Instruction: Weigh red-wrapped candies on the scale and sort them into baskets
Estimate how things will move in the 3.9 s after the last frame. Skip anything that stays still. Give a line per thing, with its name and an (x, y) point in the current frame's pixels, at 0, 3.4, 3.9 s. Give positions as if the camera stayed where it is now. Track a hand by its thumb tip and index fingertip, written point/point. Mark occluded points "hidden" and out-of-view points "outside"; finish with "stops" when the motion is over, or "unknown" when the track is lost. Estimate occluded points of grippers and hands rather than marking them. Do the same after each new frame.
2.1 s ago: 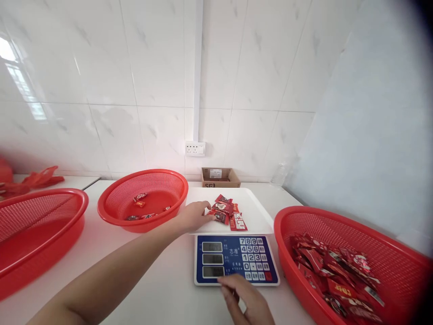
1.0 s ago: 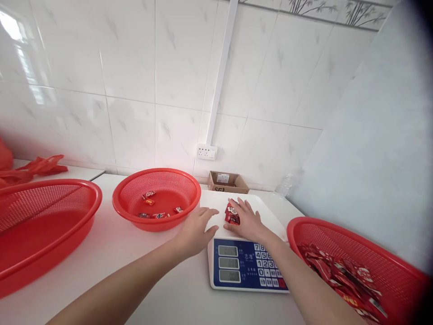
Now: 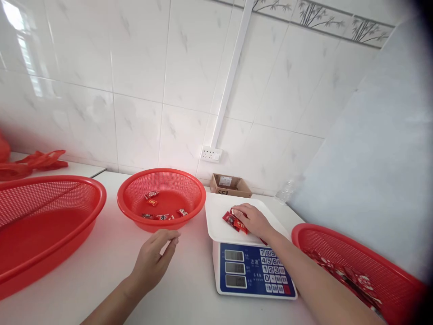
bunch of red-wrapped candies: (235, 220) (247, 223) (230, 213)
left hand: (174, 240)/(180, 239) (190, 245)/(192, 232) (200, 281)/(212, 273)
right hand: (235, 209)/(231, 209) (255, 292)/(245, 282) (223, 221)/(225, 209)

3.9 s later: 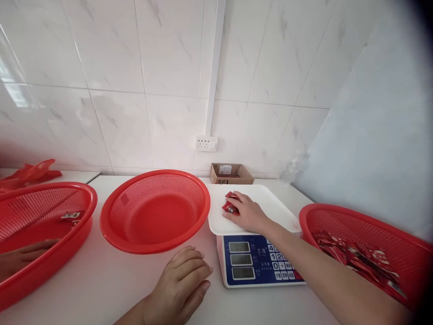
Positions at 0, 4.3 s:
bunch of red-wrapped candies: (231, 204) (167, 218)
right hand: (224, 213)/(226, 200) (384, 265)/(354, 247)

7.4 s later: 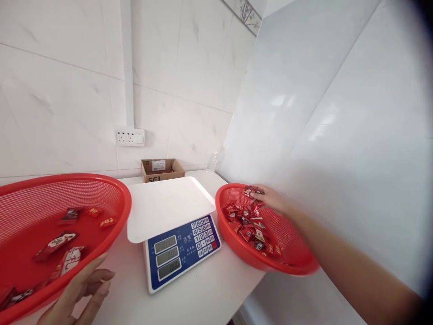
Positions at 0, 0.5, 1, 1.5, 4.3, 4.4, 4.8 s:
handful of red-wrapped candies: (254, 193) (179, 198) (170, 205) (167, 203) (172, 205) stops
small dark red candy: hidden hidden hidden hidden hidden (243, 221) (233, 191)
right hand: (249, 195)/(247, 190) (180, 196)/(171, 190) (169, 211)/(162, 204) (160, 211)/(160, 194) (249, 225)/(243, 215) (244, 227)/(238, 219) (231, 196)/(226, 193)

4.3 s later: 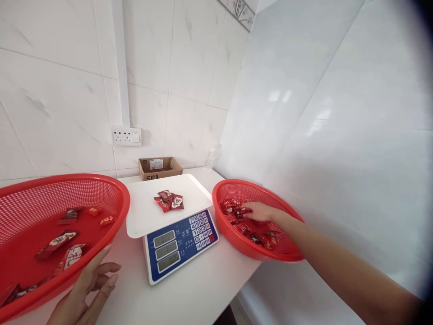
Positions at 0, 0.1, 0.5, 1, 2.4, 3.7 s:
small dark red candy: hidden (239, 215) (229, 186) (162, 196) stops
small red-orange candy: hidden hidden hidden hidden (265, 224) (169, 200)
right hand: (245, 218)/(239, 209) (240, 220)/(235, 213) (227, 190)/(222, 188) (164, 199)/(163, 192) (268, 230)/(268, 229) (176, 192)/(173, 186)

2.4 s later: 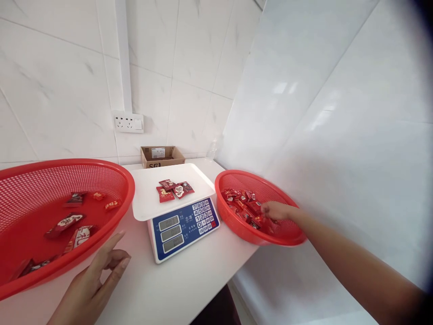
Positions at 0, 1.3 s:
small red-orange candy: (265, 213) (173, 187)
right hand: (267, 218)/(267, 217) (181, 179)/(177, 173)

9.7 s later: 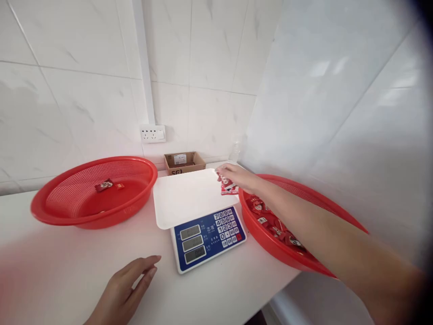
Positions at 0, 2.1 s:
pair of red candy packets: (228, 184) (194, 196)
right hand: (222, 168)/(221, 174) (275, 216)/(265, 212)

